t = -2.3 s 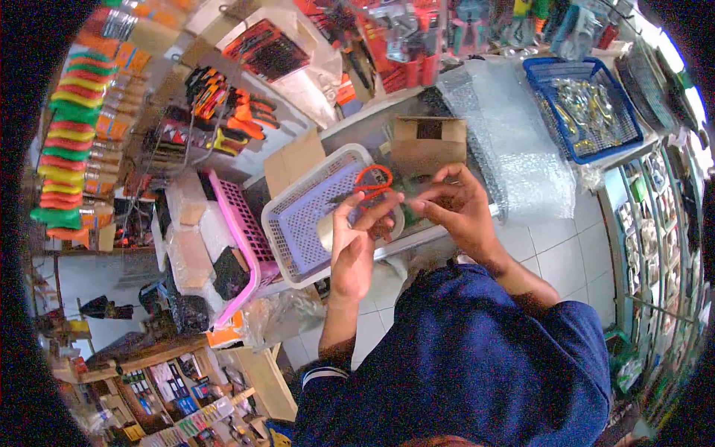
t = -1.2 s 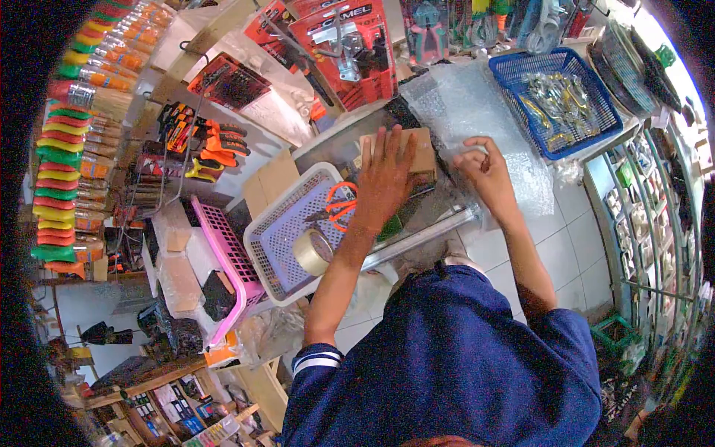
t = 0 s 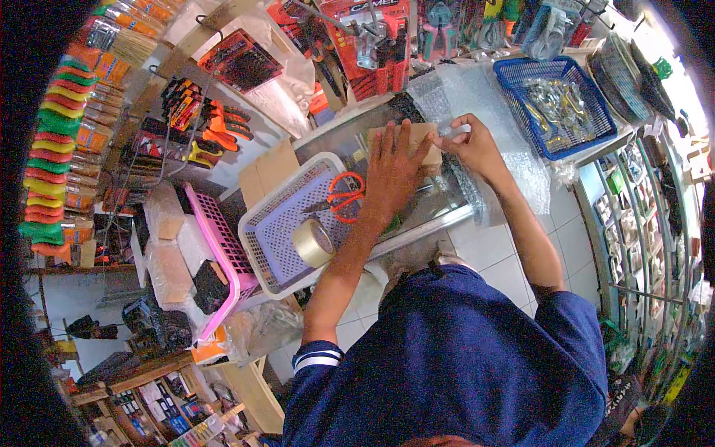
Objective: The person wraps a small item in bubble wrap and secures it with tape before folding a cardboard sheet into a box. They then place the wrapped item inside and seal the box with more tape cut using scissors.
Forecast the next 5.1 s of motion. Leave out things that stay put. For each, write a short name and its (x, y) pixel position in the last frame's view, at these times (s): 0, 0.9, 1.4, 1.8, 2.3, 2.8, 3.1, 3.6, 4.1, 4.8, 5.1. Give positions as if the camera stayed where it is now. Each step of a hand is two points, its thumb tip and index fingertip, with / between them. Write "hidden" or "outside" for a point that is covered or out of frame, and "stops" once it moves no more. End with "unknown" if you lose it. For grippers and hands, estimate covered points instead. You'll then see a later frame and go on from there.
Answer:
small brown cardboard box: (407, 152) (409, 150) (411, 153) (417, 158) (401, 154) (415, 167) (407, 165) stops
bunch of small silver metal parts: (556, 97) (556, 97) (556, 97) (556, 97) (556, 97) (556, 97) (556, 97) (556, 97) (558, 97) (565, 74) (542, 86)
left hand: (426, 171)/(431, 135) (432, 171)/(431, 132) (432, 177)/(427, 139) (436, 181)/(431, 145) (392, 175)/(345, 138) (404, 208)/(412, 190) (382, 254)/(382, 226) (310, 260)/(289, 248) (326, 251)/(286, 253) (316, 256)/(279, 263) (405, 235)/(385, 209)
right hand: (438, 142)/(452, 127) (451, 154)/(458, 129) (436, 182)/(433, 142) (444, 189)/(436, 146) (483, 187)/(490, 162) (454, 196)/(453, 171) (444, 183)/(431, 145) (537, 116)/(542, 101) (550, 109)/(560, 90) (556, 69)/(563, 74) (541, 86)/(546, 80)

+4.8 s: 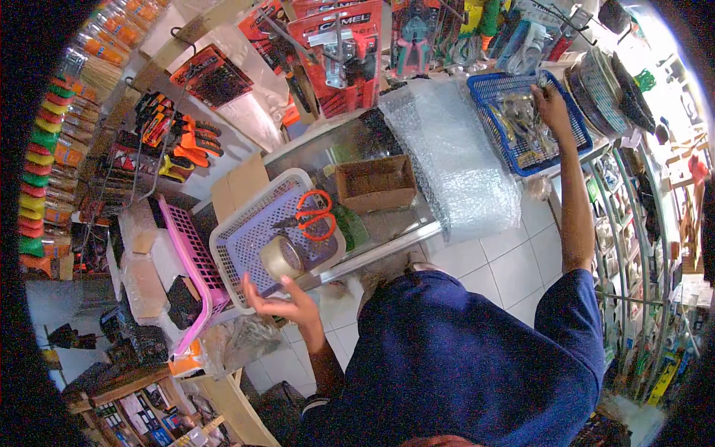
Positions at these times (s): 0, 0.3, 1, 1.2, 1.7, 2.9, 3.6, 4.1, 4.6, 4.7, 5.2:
small brown cardboard box: (375, 184) (375, 184) (370, 187) (371, 191) (366, 194) (365, 183) (363, 189) (360, 189) (367, 185) (368, 186) (360, 192)
bunch of small silver metal parts: (541, 89) (517, 101) (456, 119) (371, 184) (349, 189) (358, 181) hidden hidden hidden hidden hidden
left hand: (284, 275)/(248, 282) (370, 255)/(350, 231) (376, 220)/(376, 208) (373, 222)/(372, 214) (376, 226)/(372, 219) (368, 212)/(349, 185) (364, 216)/(335, 191) (369, 214)/(337, 184) (362, 196)/(328, 170) (362, 193)/(324, 165) (376, 218)/(354, 186)
right hand: (532, 85)/(539, 89) (515, 100)/(521, 94) (445, 121)/(444, 114) (387, 185)/(376, 169) (352, 194)/(340, 178) (373, 191)/(362, 175) (363, 181)/(363, 176) (365, 182)/(364, 173) (397, 183)/(399, 161) (398, 178)/(399, 156) (386, 191)/(382, 156)

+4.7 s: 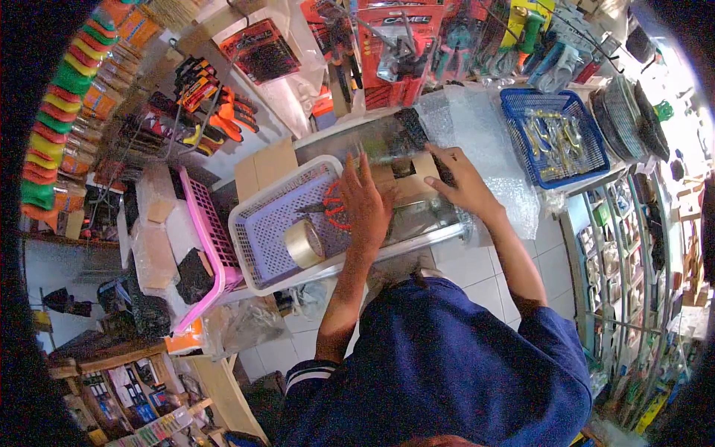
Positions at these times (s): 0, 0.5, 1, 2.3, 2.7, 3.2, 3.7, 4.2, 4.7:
small brown cardboard box: (404, 179) (396, 183) (389, 190) (389, 190) (389, 190) (389, 190) (389, 190) (389, 190) (424, 179)
orange-handled scissors: (331, 207) (331, 207) (332, 207) (341, 193) (326, 209) (328, 216) (327, 188) (332, 184) (332, 184)
short strip of clear tape: hidden hidden hidden hidden hidden (292, 242) (242, 244) (349, 222) (465, 209)
left hand: (396, 186)/(363, 154) (406, 211)/(389, 178) (300, 242)/(292, 226) (289, 238)/(284, 235) (295, 242)/(291, 237) (289, 241)/(287, 239) (228, 282)/(245, 243) (309, 251)/(344, 219) (432, 199)/(418, 165)
right hand: (432, 176)/(434, 154) (420, 186)/(421, 152) (354, 222)/(340, 204) (347, 202)/(318, 184) (341, 224)/(310, 210) (338, 219)/(317, 207) (325, 187)/(320, 176) (363, 224)/(370, 206) (465, 209)/(477, 198)

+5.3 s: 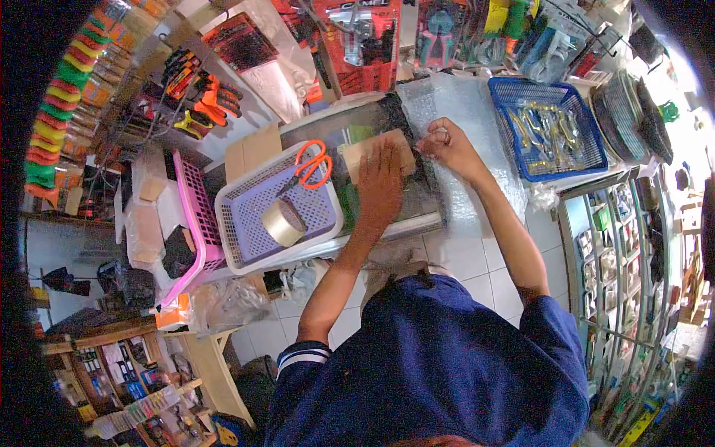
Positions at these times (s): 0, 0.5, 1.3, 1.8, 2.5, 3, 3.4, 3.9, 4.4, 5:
small brown cardboard box: (379, 156) (377, 156) (376, 155) (377, 155) (388, 156) (385, 177) (376, 191) (363, 209) (339, 233) (398, 178)
clear bubble wrap sheet: (475, 148) (475, 148) (475, 148) (475, 148) (475, 148) (464, 159) (467, 158) (496, 142) (390, 180) (399, 183)
left hand: (404, 171)/(393, 144) (409, 172)/(397, 141) (405, 172)/(397, 146) (397, 175)/(398, 145) (384, 180)/(392, 134) (383, 204)/(383, 154) (379, 219)/(375, 169) (363, 238)/(360, 188) (350, 265)/(336, 213) (402, 198)/(403, 157)
right hand: (424, 145)/(427, 131) (417, 144)/(421, 129) (406, 167)/(410, 143) (404, 175)/(411, 146) (469, 170)/(474, 162) (473, 164)/(493, 133) (484, 156)/(484, 129) (496, 109)/(480, 88) (355, 169)/(347, 143) (424, 132)/(427, 140)

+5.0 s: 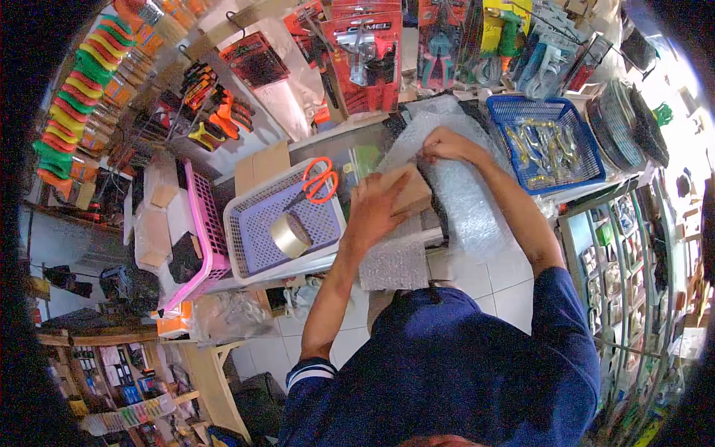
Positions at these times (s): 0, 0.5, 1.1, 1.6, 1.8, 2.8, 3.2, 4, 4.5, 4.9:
small brown cardboard box: (400, 193) (402, 191) (392, 191) (393, 174) (391, 175) (397, 188) (392, 195) (396, 205) (398, 204) (393, 199)
clear bubble wrap sheet: (402, 201) (390, 185) (386, 195) (389, 201) (386, 200) (392, 205) (387, 181) (387, 187) stops
left hand: (404, 213)/(405, 173) (405, 213)/(405, 174) (396, 220)/(395, 175) (395, 198)/(397, 158) (392, 197)/(394, 158) (399, 205)/(389, 162) (384, 196)/(367, 160) (375, 195)/(367, 177) (386, 236)/(376, 180) (381, 231)/(373, 175)
right hand: (426, 150)/(428, 158) (415, 140)/(413, 130) (383, 153)/(368, 135) (429, 262)/(416, 238) (418, 258)/(398, 239) (429, 249)/(415, 240) (399, 188)/(400, 174) (411, 222)/(388, 196) (392, 204)/(386, 187) (390, 199)/(390, 172)

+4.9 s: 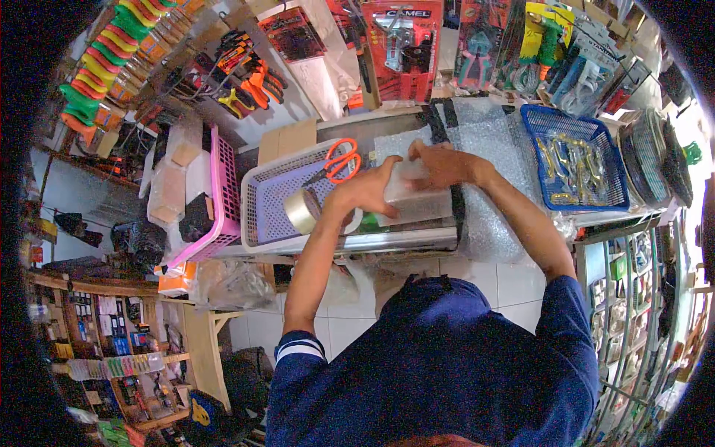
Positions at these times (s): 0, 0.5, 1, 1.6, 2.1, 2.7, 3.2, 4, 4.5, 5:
small brown cardboard box: (413, 190) (409, 173) (408, 174) (407, 177) (405, 181) (403, 181) (400, 183) (392, 182) (392, 182) (380, 175)
orange-handled scissors: (337, 163) (337, 163) (337, 163) (337, 163) (337, 163) (337, 163) (337, 163) (317, 162) (331, 169) (318, 160)
clear bubble wrap sheet: (411, 179) (407, 167) (405, 168) (407, 174) (405, 177) (402, 177) (398, 182) (393, 183) (393, 183) (381, 175)
left hand: (395, 220)/(397, 163) (400, 142)/(403, 120) (397, 146)/(396, 132) (393, 198)/(398, 190) (390, 202)/(397, 188) (392, 204)/(390, 180) (283, 214)/(268, 191) (293, 207)/(289, 199) (289, 196)/(285, 186) (293, 201)/(290, 191)
right hand: (410, 189)/(414, 163) (420, 177)/(419, 150) (420, 179)/(418, 152) (424, 210)/(424, 187) (427, 202)/(410, 179) (424, 202)/(411, 181) (410, 201)/(393, 165) (342, 168)/(327, 148) (337, 167)/(327, 153) (382, 174)/(386, 155)

